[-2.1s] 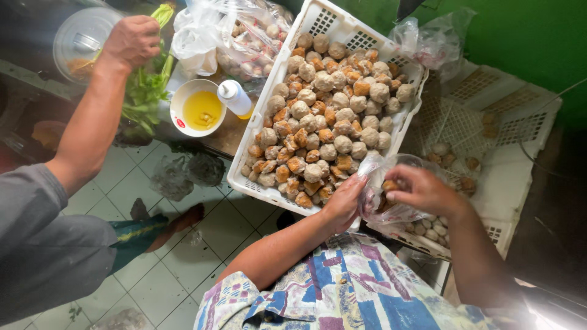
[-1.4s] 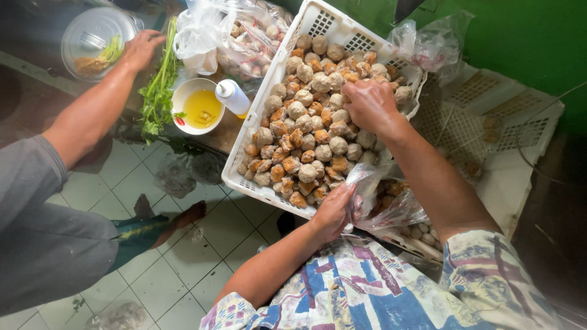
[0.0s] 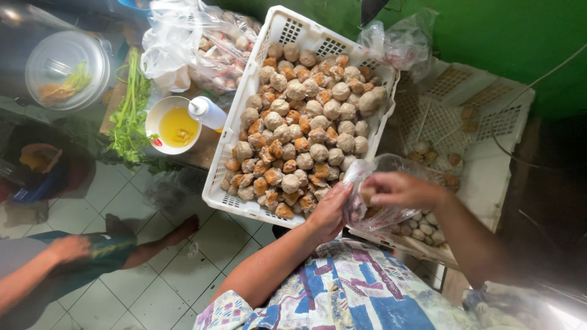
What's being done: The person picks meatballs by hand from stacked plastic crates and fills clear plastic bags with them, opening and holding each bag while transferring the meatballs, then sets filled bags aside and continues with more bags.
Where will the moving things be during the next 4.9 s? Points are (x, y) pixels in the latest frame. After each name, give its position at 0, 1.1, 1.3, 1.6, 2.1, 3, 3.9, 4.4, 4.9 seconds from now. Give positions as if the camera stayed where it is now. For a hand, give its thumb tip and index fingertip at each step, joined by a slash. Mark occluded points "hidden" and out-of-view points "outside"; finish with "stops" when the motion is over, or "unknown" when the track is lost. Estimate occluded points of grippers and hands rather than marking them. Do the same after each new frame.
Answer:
clear plastic bag of meatballs: (383, 195) (389, 197) (388, 196) (384, 199) (370, 205) (358, 218) (363, 211) (364, 205) (377, 198)
fried brown meatball: hidden (368, 73) (382, 137) hidden hidden hidden hidden hidden hidden
left hand: (349, 185)/(360, 182) (347, 193)/(356, 193) (344, 189)/(353, 191) (342, 190)/(351, 191) (342, 194)/(349, 203) (340, 191)/(350, 191) stops
right hand: (375, 201)/(365, 190) (371, 76)/(365, 71) (386, 150)/(377, 146) (363, 150)/(363, 148) (282, 147)/(276, 143) (265, 137)/(262, 133) (298, 168)/(297, 156) (299, 164)/(300, 157) (353, 143)/(356, 139)

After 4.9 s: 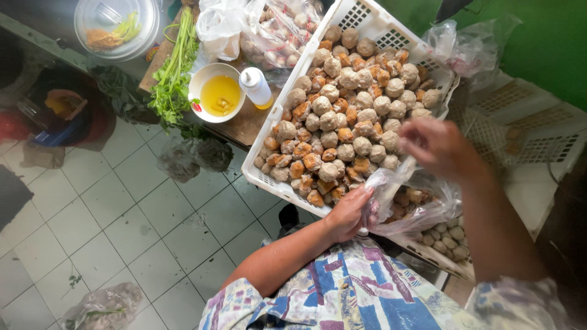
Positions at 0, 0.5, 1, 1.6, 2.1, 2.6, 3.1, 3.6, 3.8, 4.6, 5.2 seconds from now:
clear plastic bag of meatballs: (409, 204) (391, 207) (409, 199) (383, 201) (399, 198) (402, 201) (406, 204) (404, 202) (418, 216) (438, 217) (402, 222)
fried brown meatball: hidden hidden hidden hidden (363, 136) (390, 143) (422, 167) (402, 206) (424, 226) hidden hidden
left hand: (371, 189)/(382, 187) (364, 193)/(371, 192) (365, 182)/(375, 181) (365, 190)/(375, 187) (369, 184)/(377, 183) (366, 187)/(373, 186) (366, 192)/(377, 186) (380, 195)/(389, 195) (390, 203)/(398, 205) (399, 216)/(406, 221) (391, 214)/(397, 225)
right hand: (400, 144)/(403, 141) (352, 69)/(339, 63) (405, 157)/(396, 155) (309, 117)/(301, 112) (368, 135)/(366, 126) (393, 146)/(384, 138) (422, 169)/(416, 167) (405, 215)/(392, 211) (434, 234)/(425, 219) (437, 235)/(446, 215) (370, 165)/(360, 157)

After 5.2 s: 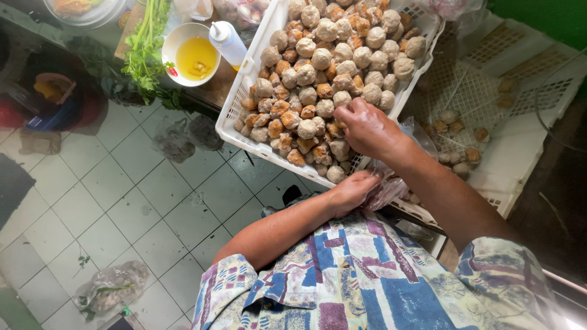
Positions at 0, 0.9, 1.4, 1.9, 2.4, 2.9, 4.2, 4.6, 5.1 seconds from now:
clear plastic bag of meatballs: (390, 183) (397, 157) (409, 174) (411, 188) (415, 189) (411, 185) (401, 173) (405, 176) (401, 186)
fried brown meatball: hidden hidden hidden hidden hidden hidden (329, 91) (363, 129) hidden
left hand: (379, 176)/(385, 187) (375, 166)/(384, 169) (425, 195)/(439, 194) (374, 175)/(380, 176) (373, 210)/(384, 204) (383, 209)/(397, 196) (379, 169)/(387, 174) (372, 158)/(385, 152) (389, 179)/(394, 179)
right hand: (353, 124)/(343, 116) (389, 172)/(385, 165) (402, 182)/(406, 161) (411, 210)/(422, 191) (408, 219)/(407, 207) (387, 118)/(389, 100) (331, 88)/(323, 84) (376, 126)/(361, 125) (346, 123)/(339, 111)

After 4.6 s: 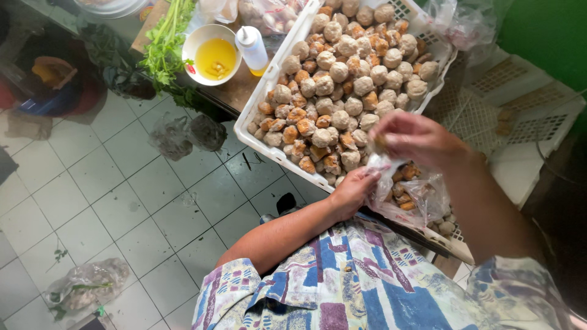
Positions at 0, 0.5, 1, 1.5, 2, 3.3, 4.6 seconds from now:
clear plastic bag of meatballs: (408, 192) (403, 202) (397, 204) (404, 192) (397, 191) (390, 195) (401, 189)
left hand: (378, 173)/(391, 168) (392, 194)/(396, 194) (386, 188)/(383, 194) (378, 175)/(388, 163) (376, 184)/(387, 174) (381, 175)/(382, 180) (373, 170)/(382, 165)
right hand: (392, 142)/(377, 140) (359, 137)/(354, 124) (330, 128)/(319, 122) (402, 186)/(391, 175) (359, 111)/(368, 93) (305, 124)/(305, 113) (380, 163)/(378, 155)

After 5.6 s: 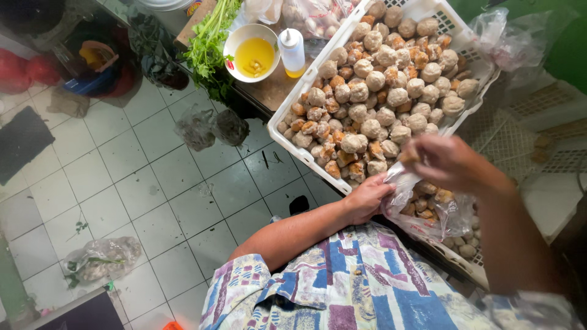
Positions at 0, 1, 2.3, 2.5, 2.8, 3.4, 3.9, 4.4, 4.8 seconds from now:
fried brown meatball: hidden hidden hidden hidden hidden hidden hidden (416, 97) (433, 147)
right hand: (401, 167)/(403, 165) (366, 134)/(358, 125) (366, 124)/(365, 117) (359, 87)/(358, 91) (369, 94)/(363, 95) (425, 187)/(420, 174) (410, 81)/(408, 78) (424, 109)/(419, 103) (438, 151)/(433, 141)

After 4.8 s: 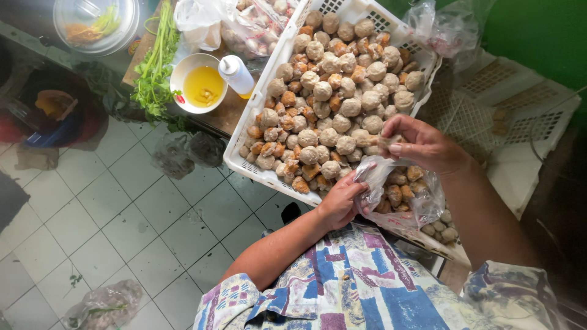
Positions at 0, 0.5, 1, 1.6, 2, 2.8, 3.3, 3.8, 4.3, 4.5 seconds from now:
clear plastic bag of meatballs: (400, 191) (393, 193) (396, 190) (399, 192) (392, 203) (398, 193) (392, 192) (396, 198) (380, 208) (380, 207)
left hand: (365, 186)/(375, 167) (367, 185)/(377, 170) (366, 186)/(375, 166) (368, 188)/(378, 169) (371, 187)/(375, 183) (369, 184)/(380, 166) (366, 182)/(374, 180) (365, 178)/(376, 172) (372, 182)/(372, 190) (374, 180)/(374, 187)
right hand: (395, 147)/(388, 139) (402, 194)/(399, 183) (397, 206)/(393, 198) (372, 145)/(372, 138) (272, 152)/(260, 149) (359, 147)/(359, 144) (334, 129)/(326, 117) (360, 165)/(359, 157) (272, 144)/(264, 143) (278, 145)/(273, 147)

